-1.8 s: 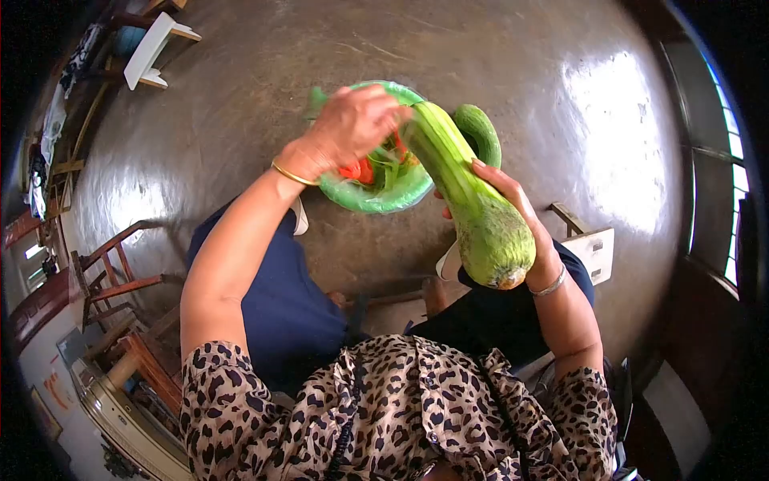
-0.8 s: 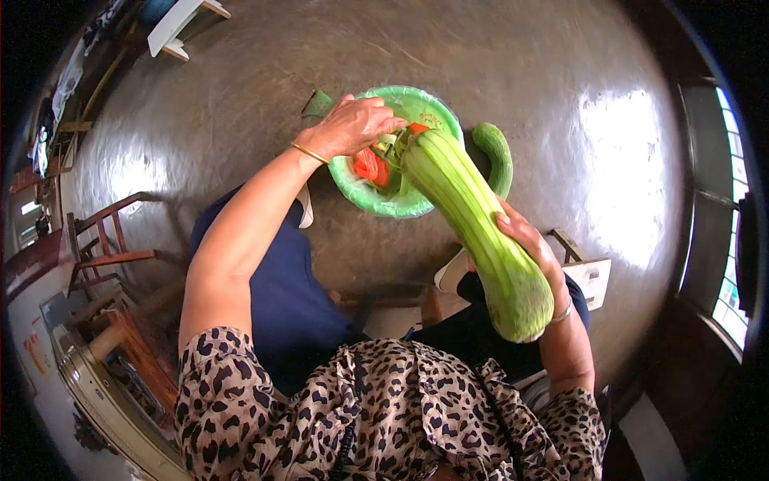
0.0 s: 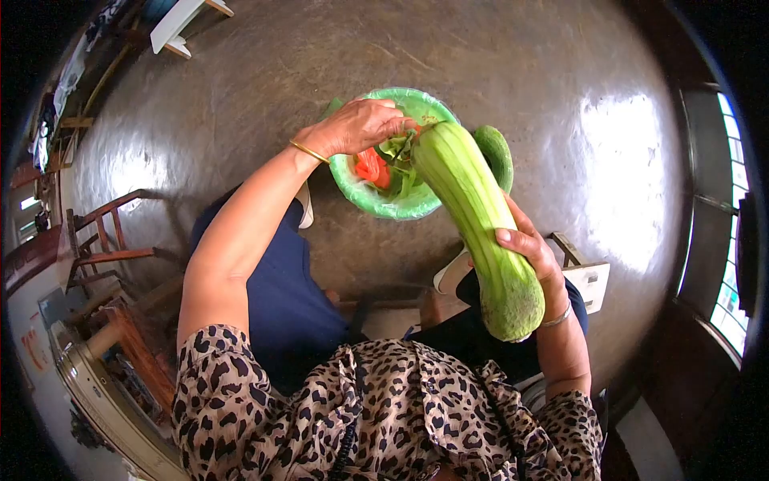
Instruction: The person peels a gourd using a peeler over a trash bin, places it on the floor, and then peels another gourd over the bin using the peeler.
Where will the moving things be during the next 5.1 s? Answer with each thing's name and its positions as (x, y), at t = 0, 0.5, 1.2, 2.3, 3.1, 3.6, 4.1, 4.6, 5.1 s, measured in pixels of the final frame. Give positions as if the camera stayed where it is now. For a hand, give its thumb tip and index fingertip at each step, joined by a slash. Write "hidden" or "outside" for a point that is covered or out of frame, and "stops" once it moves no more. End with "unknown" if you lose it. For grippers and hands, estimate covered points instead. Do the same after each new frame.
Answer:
large pale green gourd: (481, 222) (479, 227) (513, 208) (499, 175) (506, 170) (504, 172) (497, 171) (482, 179) (469, 218)
green vegetable peeler: (371, 132) (414, 140) (377, 131) (419, 155) (429, 153) (427, 154) (410, 139) (375, 118) (432, 176)
left hand: (410, 127)/(395, 124) (457, 156)/(456, 152) (423, 135)/(399, 134) (441, 139)/(455, 130) (446, 139)/(456, 127) (438, 150)/(451, 138) (429, 152)/(432, 140) (418, 121)/(407, 117) (467, 194)/(451, 178)
right hand: (502, 226)/(481, 188) (485, 205)/(468, 179) (553, 224)/(489, 187) (528, 156)/(474, 151) (532, 143)/(482, 142) (533, 144)/(482, 143) (525, 148)/(478, 145) (496, 142)/(457, 148) (472, 170)/(444, 171)

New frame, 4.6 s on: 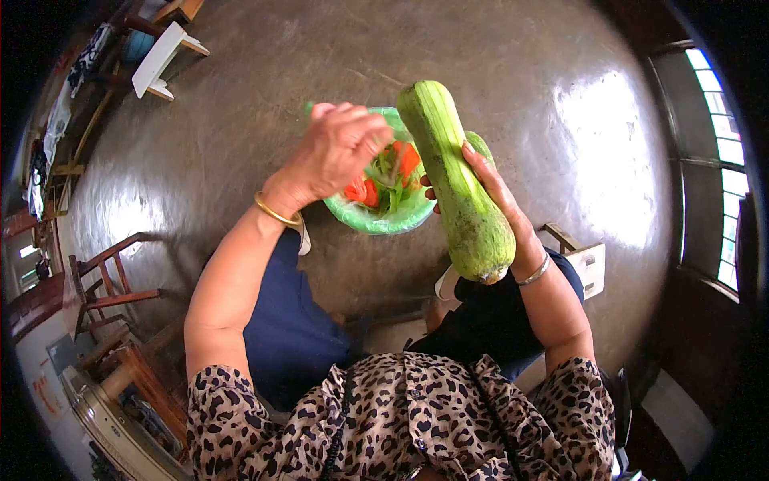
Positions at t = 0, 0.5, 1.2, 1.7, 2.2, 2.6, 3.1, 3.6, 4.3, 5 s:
large pale green gourd: (458, 183) (452, 221) (469, 242) (464, 225) (461, 242) (475, 234) (478, 206) (467, 189) (443, 177) (426, 175)
green vegetable peeler: (351, 142) (411, 187) (338, 139) (404, 178) (373, 150) (339, 144) (330, 140) (379, 152) (353, 153) (308, 147)
left hand: (389, 138)/(380, 136) (445, 199)/(430, 186) (375, 140)/(370, 139) (443, 182)/(424, 176) (410, 164)/(405, 160) (371, 152)/(367, 149) (374, 153)/(361, 152) (402, 145)/(388, 151) (370, 132)/(360, 150) (310, 107)/(315, 150)
right hand: (465, 145)/(431, 158) (447, 175)/(422, 181) (482, 226)/(448, 205) (466, 188)/(437, 207) (459, 201)/(432, 223) (497, 210)/(453, 204) (495, 183)/(453, 177) (482, 159)/(436, 166) (462, 138)/(402, 148) (433, 140)/(393, 149)

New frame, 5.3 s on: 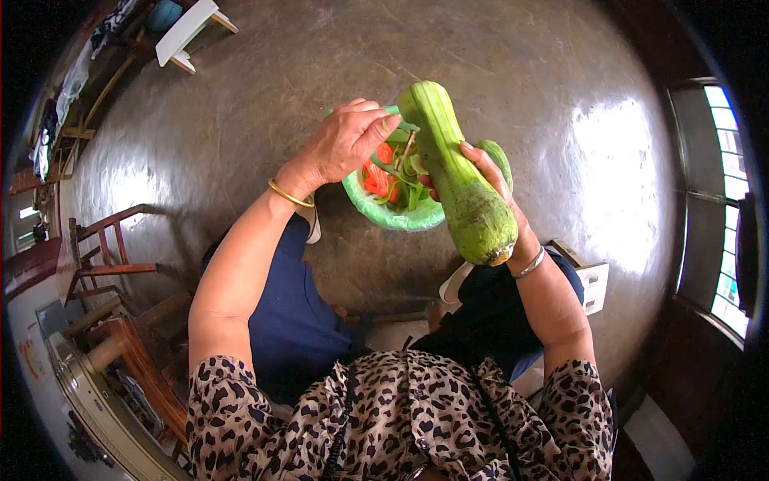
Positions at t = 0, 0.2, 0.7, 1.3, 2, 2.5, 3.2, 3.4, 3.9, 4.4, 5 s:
large pale green gourd: (457, 176) (458, 182) (462, 185) (470, 207) (487, 234) (489, 223) (485, 232) (505, 222) (527, 195) (501, 185) (480, 188)
green vegetable peeler: (375, 138) (413, 164) (397, 126) (425, 161) (387, 132) (377, 130) (362, 128) (366, 132) (363, 133) (382, 138) (342, 147)
left hand: (399, 122)/(380, 133) (452, 163)/(426, 157) (431, 110)/(411, 112) (472, 183)/(456, 168) (418, 145)/(413, 140) (418, 129)/(408, 128) (403, 138)/(398, 134) (410, 137)/(394, 139) (409, 147)/(391, 146) (422, 144)/(412, 144) (390, 154)/(379, 152)
right hand: (466, 142)/(428, 153) (468, 142)/(435, 148) (473, 146)/(438, 157) (466, 168)/(449, 166) (494, 212)/(463, 227) (503, 195)/(466, 213) (503, 208)/(470, 225) (543, 210)/(483, 210) (558, 190)/(498, 175) (512, 162)/(469, 160) (493, 154)/(443, 164)

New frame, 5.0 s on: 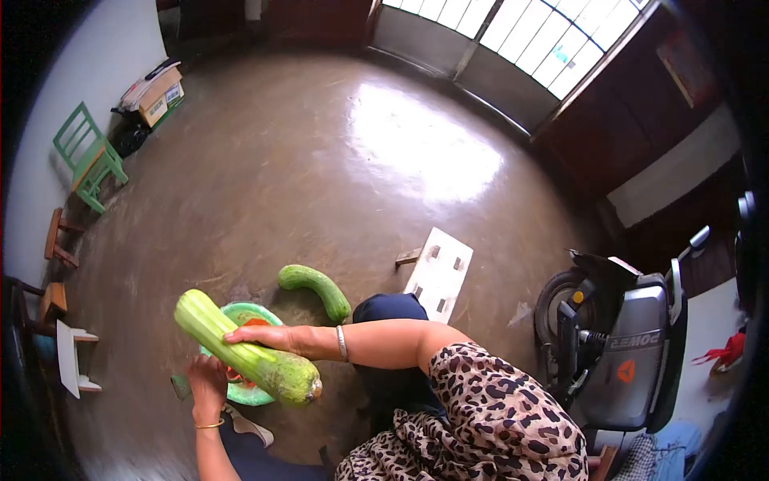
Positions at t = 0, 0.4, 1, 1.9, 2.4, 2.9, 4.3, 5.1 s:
large pale green gourd: (246, 351) (248, 348) (257, 336) (262, 348) (288, 367) (290, 368) (300, 376) (277, 336)
green vegetable peeler: (199, 386) (203, 384) (207, 381) (239, 383) (206, 360) stops
left hand: (223, 363)/(219, 368) (229, 363)/(228, 366) (232, 358)/(226, 362) (249, 362)/(244, 363) (223, 350)/(223, 347) (224, 346)/(222, 345) (222, 351)/(219, 357) (220, 344)/(218, 350)
right hand: (224, 335)/(222, 360) (225, 332)/(222, 352) (238, 309)/(229, 329) (258, 335)/(240, 346) (263, 353)/(269, 375) (276, 353)/(279, 373) (276, 361)/(283, 390) (265, 323)/(259, 336)

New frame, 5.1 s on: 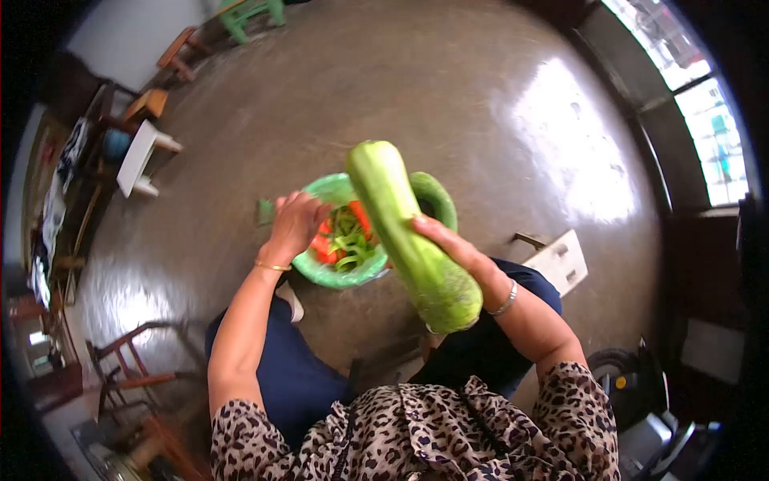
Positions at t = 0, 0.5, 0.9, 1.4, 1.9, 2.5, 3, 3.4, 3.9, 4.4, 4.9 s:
large pale green gourd: (411, 237) (390, 252) (398, 271) (404, 277) (402, 274) (414, 249) (399, 269) (408, 271) (402, 248) (392, 245) (399, 276)
green vegetable peeler: (293, 214) (335, 241) (329, 228) (310, 215) (312, 214) (299, 219) (331, 229) (311, 219) (305, 220) (305, 201) (294, 225)
left hand: (326, 208)/(319, 213) (369, 231)/(358, 227) (361, 231)/(355, 228) (340, 213)/(336, 214) (339, 211)/(344, 208) (332, 206)/(323, 208) (369, 231)/(364, 225) (339, 211)/(340, 209) (338, 214)/(327, 216) (335, 193)/(324, 195) (327, 221)/(322, 224)
right hand: (413, 217)/(386, 224) (381, 227)/(361, 243) (382, 235)/(368, 258) (400, 253)/(386, 265) (399, 258)/(384, 258) (419, 218)/(386, 240) (392, 234)/(372, 256) (409, 248)/(387, 278) (412, 282)/(388, 242) (379, 265)/(377, 234) (400, 304)/(386, 270)

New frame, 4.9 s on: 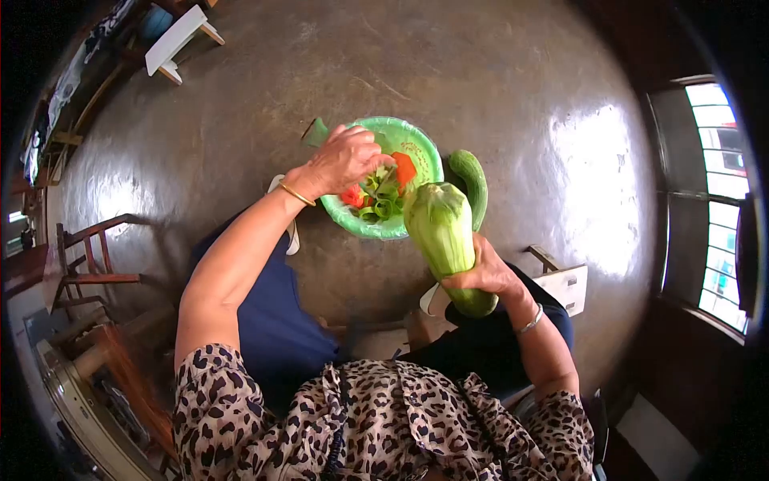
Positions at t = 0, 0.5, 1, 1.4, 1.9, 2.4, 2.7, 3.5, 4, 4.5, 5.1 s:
large pale green gourd: (451, 248) (456, 241) (452, 248) (445, 238) (445, 235) (456, 225) (462, 220) (455, 212) (452, 207) (450, 210) (448, 218)
green vegetable peeler: (350, 152) (376, 153) (363, 153) (393, 166) (389, 171) (366, 154) (367, 151) (378, 140) (349, 134) (385, 157) (370, 164)
left hand: (391, 162)/(379, 163) (410, 147)/(389, 149) (404, 165)/(385, 160) (441, 185)/(419, 177) (438, 192)/(414, 184) (410, 166)/(399, 164) (407, 150)/(396, 150) (415, 137)/(401, 138) (400, 148)/(386, 143) (432, 171)/(416, 162) (414, 175)/(408, 168)
right hand: (444, 278)/(435, 237) (454, 272)/(438, 239) (447, 274)/(434, 226) (433, 259)/(436, 215) (434, 252)/(445, 208) (444, 238)/(463, 195) (443, 234)/(456, 193) (434, 216)/(453, 179) (438, 219)/(456, 188) (436, 223)/(452, 188) (442, 229)/(449, 193)

